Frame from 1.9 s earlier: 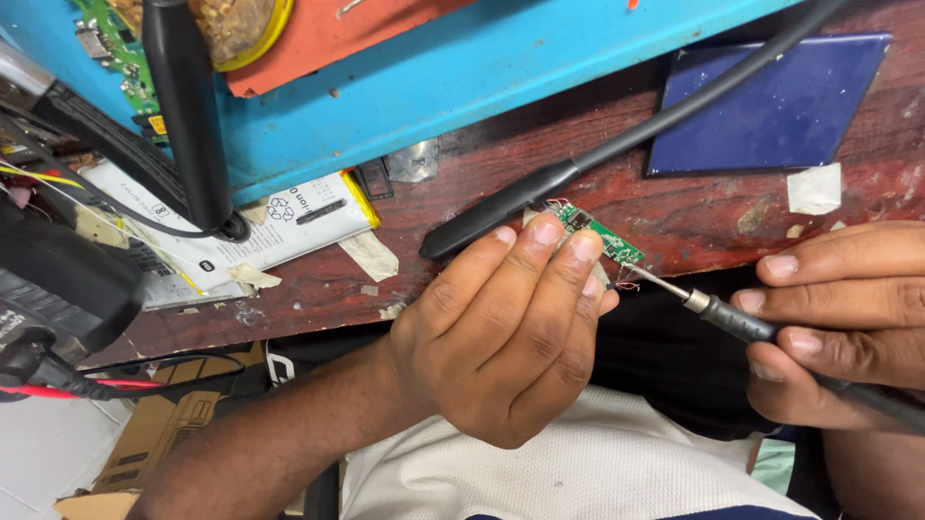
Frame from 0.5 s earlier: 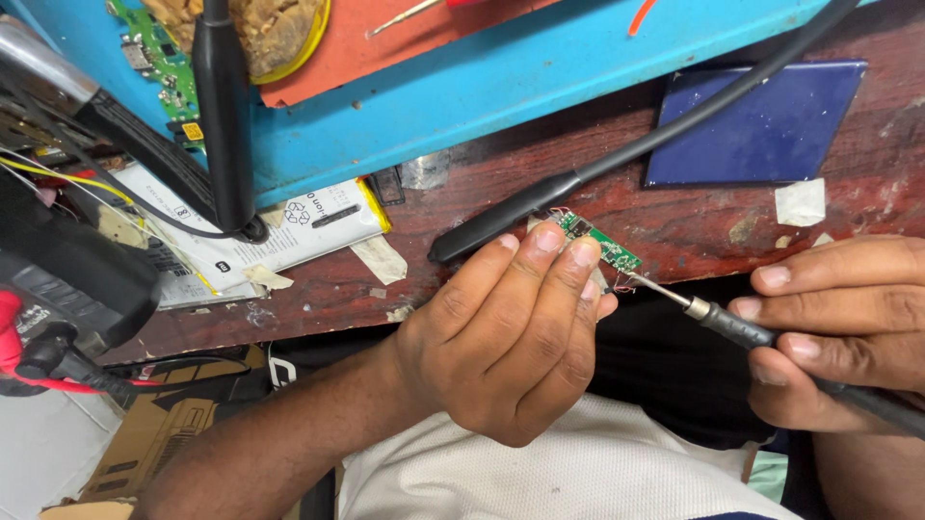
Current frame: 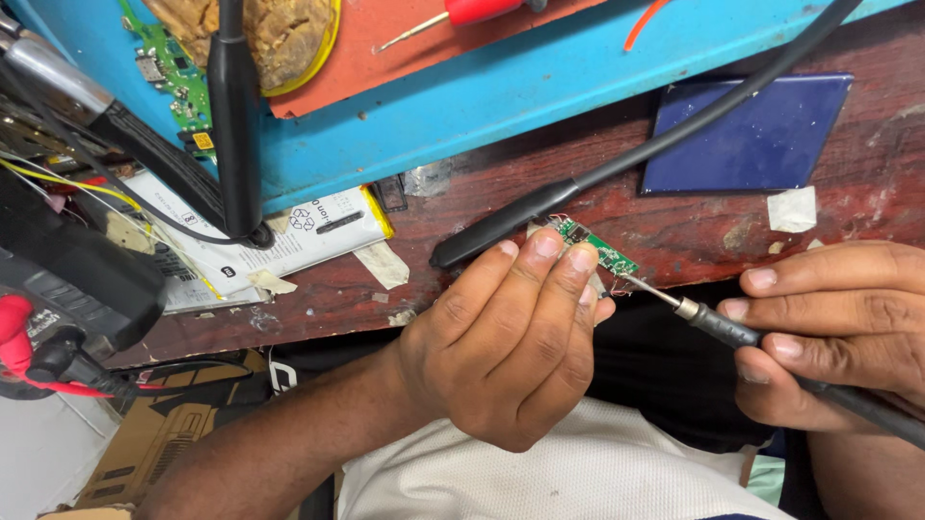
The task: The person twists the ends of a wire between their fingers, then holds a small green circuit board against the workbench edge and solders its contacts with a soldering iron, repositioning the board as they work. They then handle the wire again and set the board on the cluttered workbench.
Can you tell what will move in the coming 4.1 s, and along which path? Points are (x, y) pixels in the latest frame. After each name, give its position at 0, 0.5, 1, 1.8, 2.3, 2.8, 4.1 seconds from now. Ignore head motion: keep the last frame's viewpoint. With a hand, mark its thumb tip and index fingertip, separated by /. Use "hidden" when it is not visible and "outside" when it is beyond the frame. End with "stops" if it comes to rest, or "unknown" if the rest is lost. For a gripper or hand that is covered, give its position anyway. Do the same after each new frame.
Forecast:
soldering iron: (741, 337) (737, 337) (734, 336) (739, 337) (743, 335) (786, 312) (828, 300)
left hand: (600, 300)/(564, 297) (587, 301)/(565, 290) (586, 296)/(558, 291) (591, 293)/(560, 289) (588, 293)/(555, 293) (591, 281)/(562, 294) (567, 278)/(563, 272)
right hand: (735, 346)/(772, 339) (731, 346)/(773, 343) (730, 345)/(771, 339) (732, 345)/(766, 337) (737, 338)/(769, 334) (769, 334)/(815, 305) (801, 374)/(787, 302)

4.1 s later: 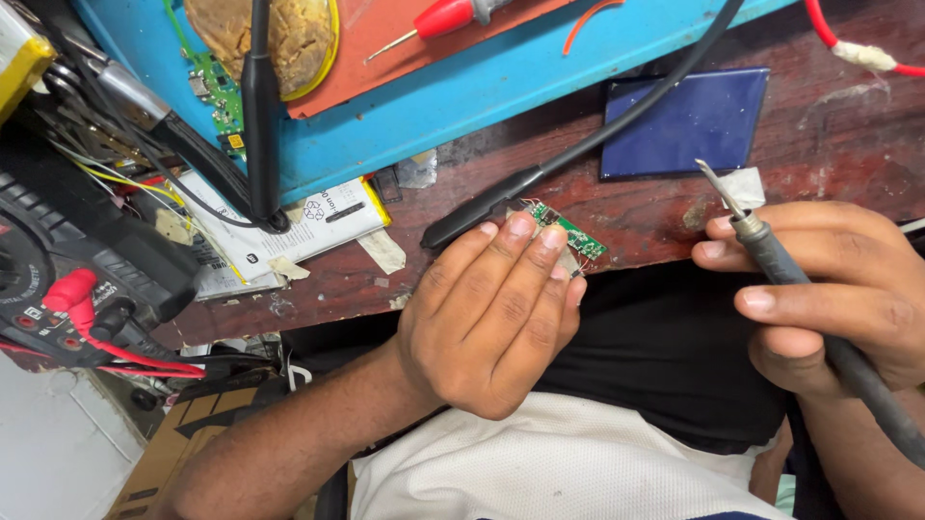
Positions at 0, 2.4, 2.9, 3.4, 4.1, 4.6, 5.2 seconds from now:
soldering iron: (793, 280) (703, 263) (699, 252) (714, 226) (898, 258) (810, 264) (784, 288)
small green circuit board: (569, 231) hidden hidden (557, 157) (579, 179) (580, 183) (573, 203)
right hand: (772, 350)/(760, 286) (634, 249)/(641, 233) (630, 244)/(643, 231) (657, 203)/(663, 203) (846, 256)/(877, 180) (752, 208)/(766, 179) (726, 273)/(731, 247)

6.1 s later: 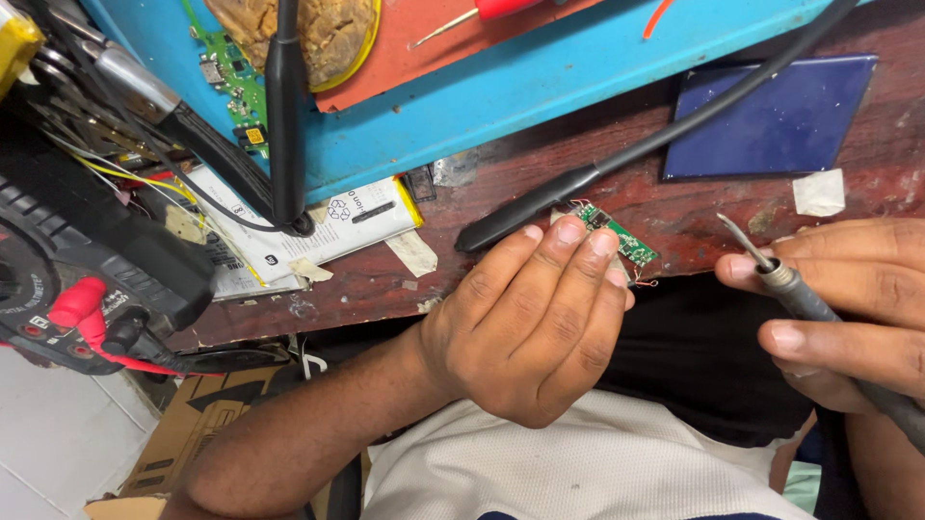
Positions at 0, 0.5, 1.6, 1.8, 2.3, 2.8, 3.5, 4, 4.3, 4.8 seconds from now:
soldering iron: (821, 315) (814, 314) (785, 325) (786, 325) (770, 315) (771, 314) (796, 312) (839, 320) (789, 311) (784, 307)
right hand: (763, 341)/(780, 326) (754, 328)/(777, 318) (754, 329)/(804, 326) (754, 335)/(805, 323) (754, 329)/(794, 312) (756, 321)/(795, 310) (775, 323)/(819, 307) (815, 337)/(852, 316) (771, 319)/(821, 308) (764, 315)/(807, 307)

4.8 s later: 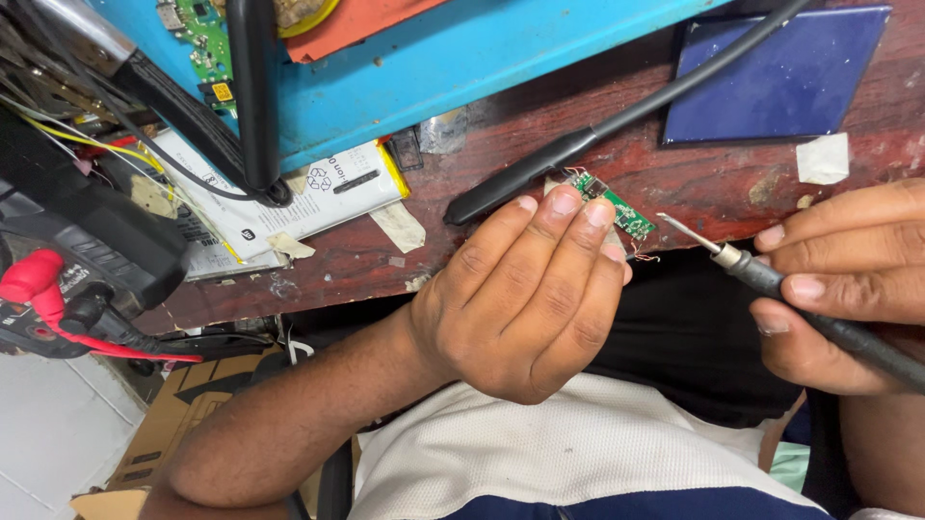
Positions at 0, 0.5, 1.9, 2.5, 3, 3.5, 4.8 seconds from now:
soldering iron: (776, 285) (773, 282) (764, 306) (760, 303) (759, 301) (765, 302) (778, 301)
right hand: (756, 293)/(800, 284) (750, 294)/(796, 278) (740, 315)/(785, 305) (738, 314)/(781, 303) (737, 317)/(779, 303) (744, 311)/(786, 300) (760, 309)/(805, 295)

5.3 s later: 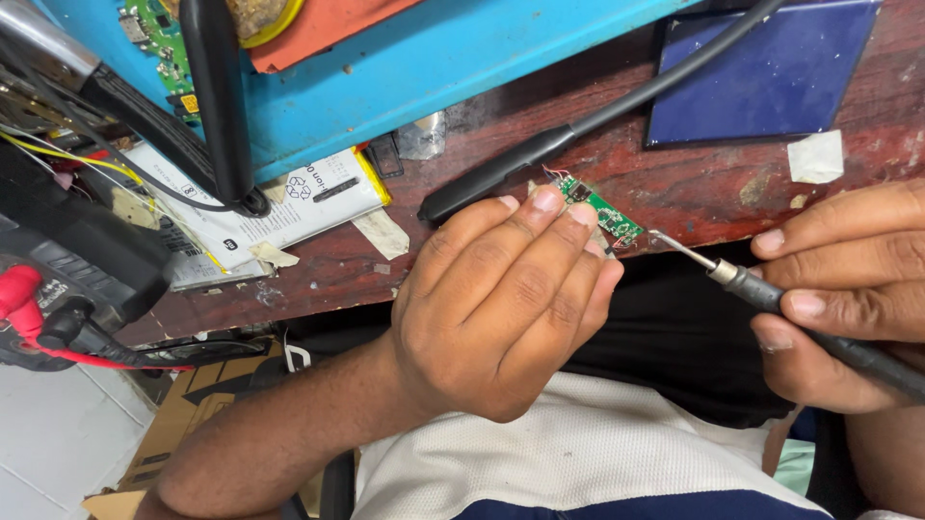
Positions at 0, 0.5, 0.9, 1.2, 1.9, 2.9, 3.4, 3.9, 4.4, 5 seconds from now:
left hand: (601, 257)/(588, 242) (586, 256)/(582, 245) (598, 257)/(586, 244) (594, 246)/(588, 239) (592, 257)/(592, 247) (592, 265)/(605, 249) (593, 263)/(617, 239) (591, 275)/(596, 253) (596, 262)/(610, 241) (600, 279)/(602, 250)

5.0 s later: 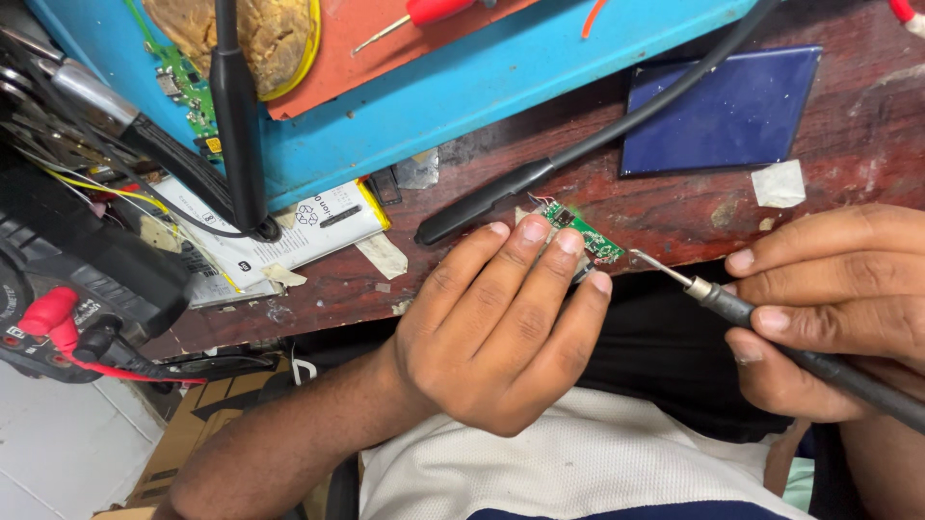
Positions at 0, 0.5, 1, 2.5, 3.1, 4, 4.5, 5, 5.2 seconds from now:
soldering iron: (749, 316) (754, 315) (746, 311) (751, 339) stops
left hand: (586, 296)/(588, 269) (596, 291)/(594, 249) (590, 270)/(581, 246) (590, 260)/(577, 244) (591, 263)/(572, 251) (596, 266)/(578, 252) stops
right hand: (734, 322)/(769, 309) (737, 321)/(777, 308) (730, 318)/(778, 305) (730, 344)/(755, 346) (728, 345)/(747, 340) (734, 341)/(745, 337) stops

